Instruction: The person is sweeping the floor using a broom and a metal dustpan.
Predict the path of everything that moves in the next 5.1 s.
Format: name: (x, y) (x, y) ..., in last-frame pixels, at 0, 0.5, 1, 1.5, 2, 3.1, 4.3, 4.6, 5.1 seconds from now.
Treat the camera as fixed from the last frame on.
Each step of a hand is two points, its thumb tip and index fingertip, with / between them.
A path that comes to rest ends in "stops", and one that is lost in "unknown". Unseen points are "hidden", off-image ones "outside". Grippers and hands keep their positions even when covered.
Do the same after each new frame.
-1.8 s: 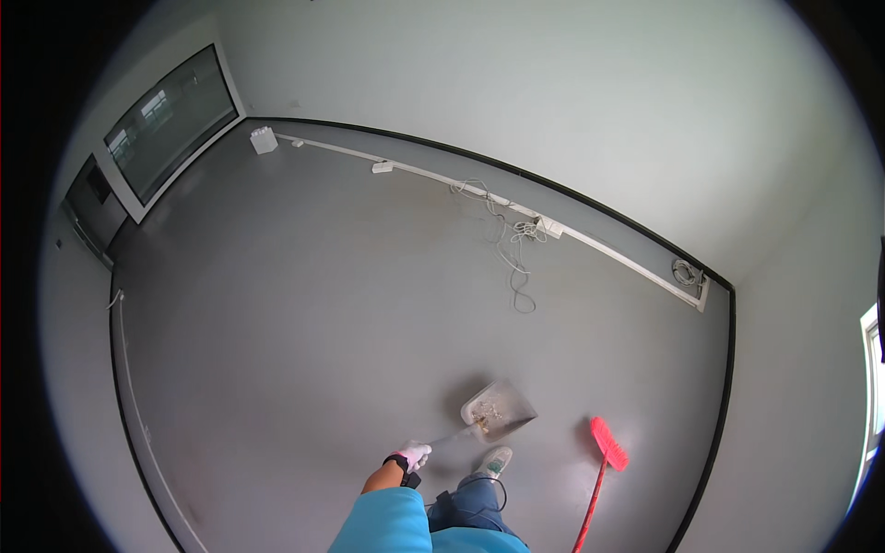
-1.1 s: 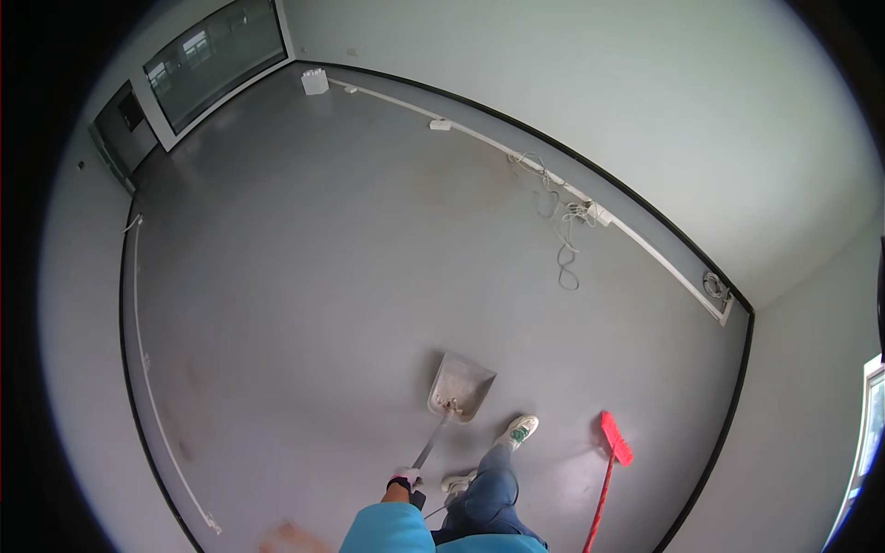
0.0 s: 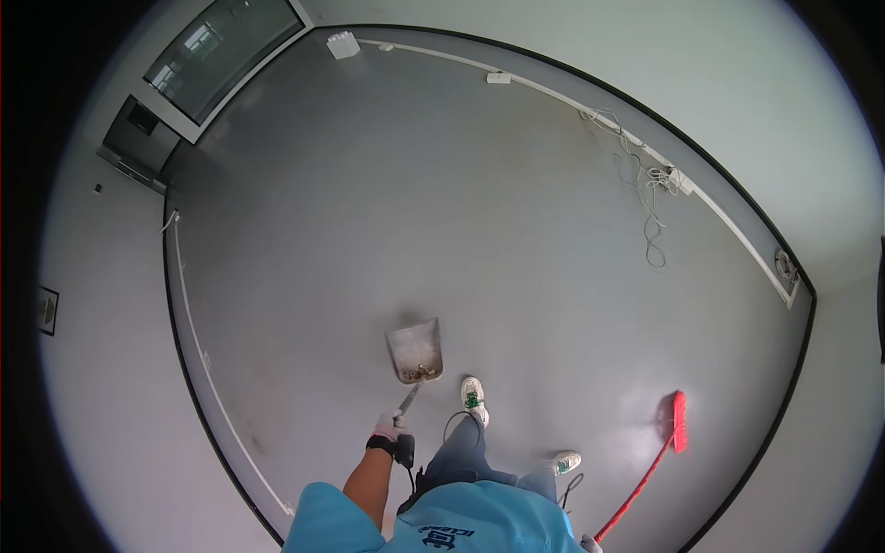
red broom: (678, 426) (551, 335) (493, 323) (482, 209) (511, 223) (487, 97) (494, 58) (503, 62) (491, 52)
long-handled metal dustpan: (415, 353) (382, 336) (379, 325) (364, 317) (377, 300) (425, 168) (460, 132) (460, 133) (455, 161)
left hand: (399, 409)/(392, 416) (366, 394)/(360, 400) (354, 391)/(347, 398) (340, 395)/(335, 403) (354, 361)/(348, 368) (380, 204)/(380, 206) (425, 148)/(422, 148) (425, 149)/(426, 147) (408, 187)/(412, 191)
right hand: (577, 528)/(583, 533) outside (560, 527)/(578, 519) (535, 353)/(540, 368) (566, 412)/(571, 427) (548, 174)/(555, 191) (575, 101)/(586, 114) (588, 98)/(599, 111) (566, 85)/(574, 98)

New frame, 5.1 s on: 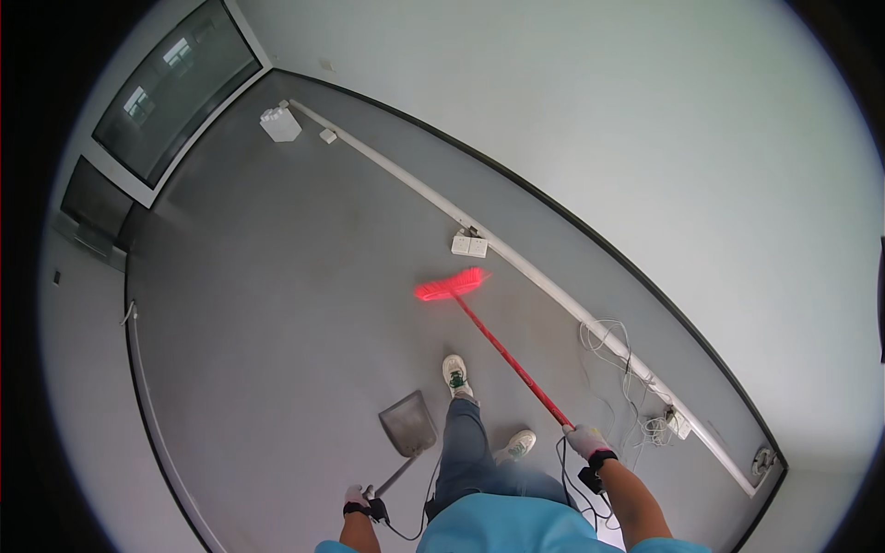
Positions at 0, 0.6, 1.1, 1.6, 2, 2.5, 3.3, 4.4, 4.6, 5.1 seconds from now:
red broom: (452, 288) (404, 223) (416, 176) (418, 169) (412, 183) (422, 172) (427, 160) (414, 170) (385, 183) (383, 202)
long-handled metal dustpan: (408, 424) (379, 366) (378, 344) (377, 332) (377, 330) (390, 305) hidden hidden hidden hidden
left hand: (357, 486)/(363, 486) (312, 371)/(323, 374) (327, 369)/(338, 374) (324, 355)/(336, 362) (328, 351)/(340, 358) (341, 334)/(353, 342) (367, 319)/(370, 327) (344, 332)/(350, 339) (321, 327)/(326, 332) (297, 376)/(308, 383)
right hand: (566, 426)/(572, 435) (539, 358)/(551, 371) (528, 322)/(524, 348) (521, 306)/(520, 326) (501, 309)/(500, 332) (511, 289)/(513, 308) (549, 253)/(560, 265) (519, 268)/(527, 286) (504, 288)/(510, 310) (449, 326)/(460, 345)

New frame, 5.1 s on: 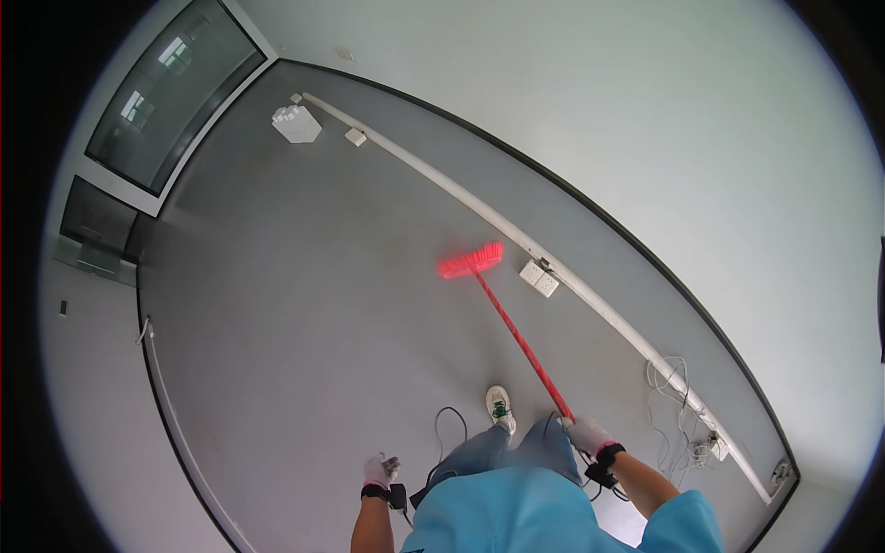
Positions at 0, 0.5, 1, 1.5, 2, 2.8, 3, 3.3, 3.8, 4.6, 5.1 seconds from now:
red broom: (472, 263) (503, 319) (572, 330) (565, 362) (615, 355) (653, 405) (647, 395) (640, 392) (595, 399) (454, 354) (485, 370)
long-handled metal dustpan: hidden hidden (502, 499) (498, 509) (507, 513) (521, 520) (525, 511) (517, 518) (499, 523) (467, 519) (457, 515)
left hand: (377, 452)/(391, 458) (404, 424)/(409, 425) (410, 478)/(420, 484) (423, 489)/(429, 490) (417, 467)/(424, 474) (435, 471)/(445, 479) (429, 479)/(440, 487) (428, 496)/(437, 501) outside (473, 550)/(475, 548) (459, 539)/(460, 540)
right hand: (566, 419)/(572, 432) (615, 516)/(616, 530) (658, 501)/(662, 506) (646, 513)/(644, 524) (624, 519)/(618, 531) outside outside (633, 548)/outside outside (612, 465)/(618, 477) (648, 498)/(652, 504)

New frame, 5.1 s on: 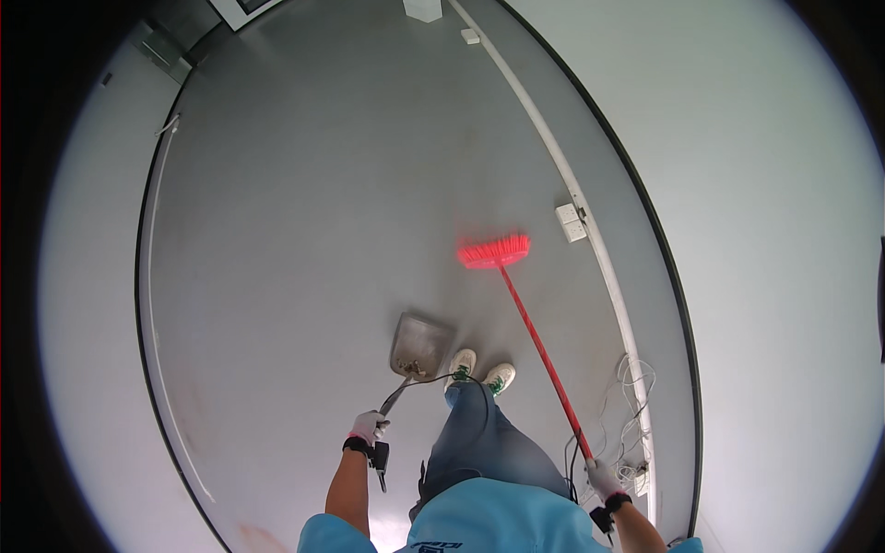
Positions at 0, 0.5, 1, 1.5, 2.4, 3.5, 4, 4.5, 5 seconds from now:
red broom: (496, 253) (535, 263) (485, 285) (502, 260) (512, 299) (557, 552) outside outside outside
long-handled metal dustpan: (420, 347) (450, 334) (461, 307) (453, 309) (447, 317) (489, 366) (529, 397) stops
left hand: (381, 417)/(381, 418) (391, 371)/(395, 368) (411, 332)/(411, 333) (409, 332)/(414, 335) (390, 325)/(390, 329) (430, 373)/(426, 378) (496, 402)/(499, 398) (517, 398)/(502, 388) (586, 371)/(573, 355)
right hand: (587, 460)/(585, 471) (561, 497)/(567, 489) (521, 520)/(532, 499) (508, 503)/(528, 477) (441, 511)/(464, 487) outside outside outside outside

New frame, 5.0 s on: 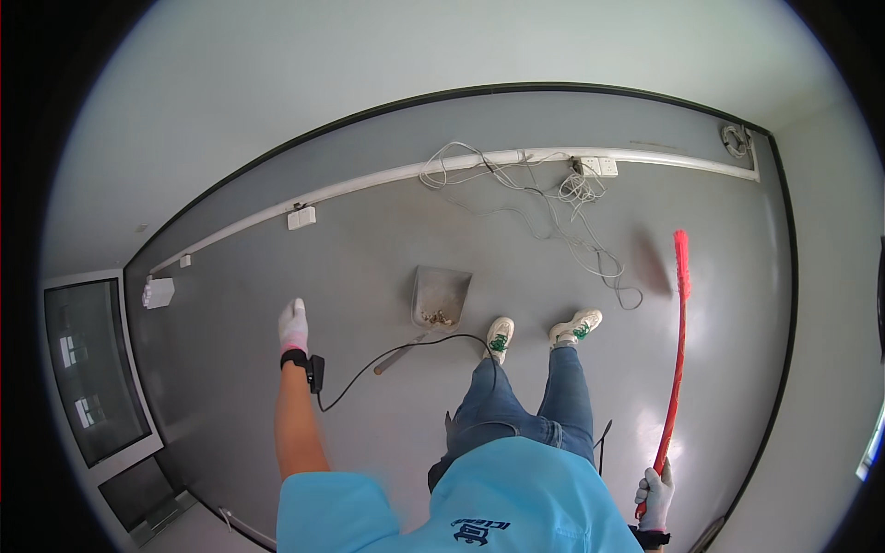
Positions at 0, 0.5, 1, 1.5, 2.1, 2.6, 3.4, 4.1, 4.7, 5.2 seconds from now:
red broom: (683, 268) (717, 254) (693, 263) (682, 283) (684, 290) (684, 282) (691, 264) (691, 256) (684, 247) (678, 244)
tangled bundle of white and gray cables: (573, 195) (573, 195) (573, 195) (573, 195) (568, 209) (539, 219) (566, 103) (563, 138) stops
left hand: (297, 299)/(297, 302) (503, 180)/(492, 163) (562, 287)/(557, 270) (558, 267)/(573, 249) (578, 220)/(588, 201) (552, 218)/(567, 211) (592, 108)/(601, 112) (490, 200)/(492, 196) (483, 220)/(483, 218) (504, 196)/(497, 187)
right hand: (650, 473)/(663, 456) (674, 457)/(686, 441) (626, 475)/(625, 475) (545, 472)/(542, 476) (523, 482)/(518, 481) (547, 454)/(542, 456) (584, 425)/(579, 432) (614, 419)/(606, 424) (655, 434)/(653, 446) (661, 379)/(664, 388)

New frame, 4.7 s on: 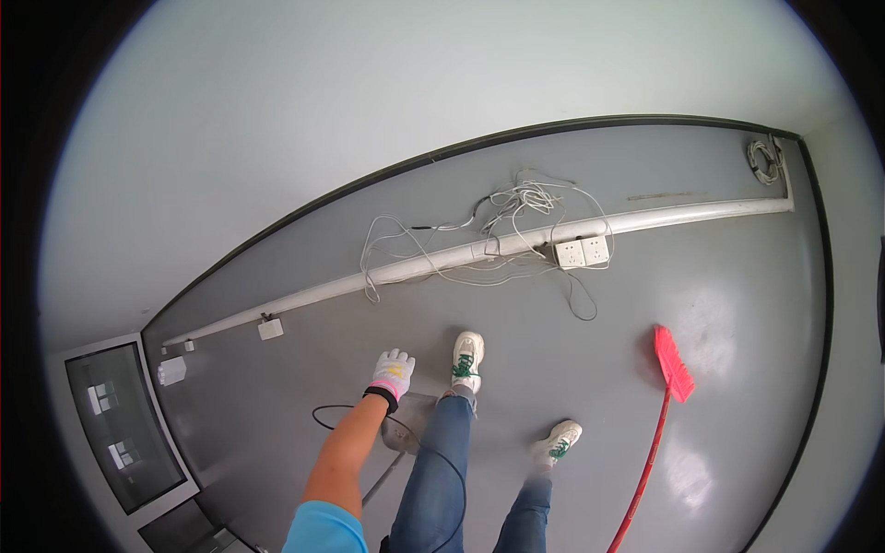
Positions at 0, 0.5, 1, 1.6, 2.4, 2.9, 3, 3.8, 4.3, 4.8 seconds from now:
red broom: (673, 366) (672, 340) (674, 340) (677, 352) (684, 352) (574, 339) (528, 328) (372, 332) (470, 287) (499, 268)
tangled bundle of white and gray cables: (521, 207) (521, 207) (517, 213) (510, 208) (508, 202) (482, 196) (480, 201) (474, 201) (484, 187) (511, 196)
left hand: (407, 371)/(409, 364) (448, 303)/(442, 289) (449, 291)/(456, 285) (472, 193)/(472, 186) (285, 169)/(281, 172) (257, 137)/(263, 143) (257, 126)/(265, 131) (256, 127)/(263, 135) (257, 141)/(266, 147) (240, 151)/(249, 157)
right hand: outside outside outside outside outside outside outside (552, 401)/(565, 403) (641, 433)/(651, 438) (634, 436)/(641, 442)

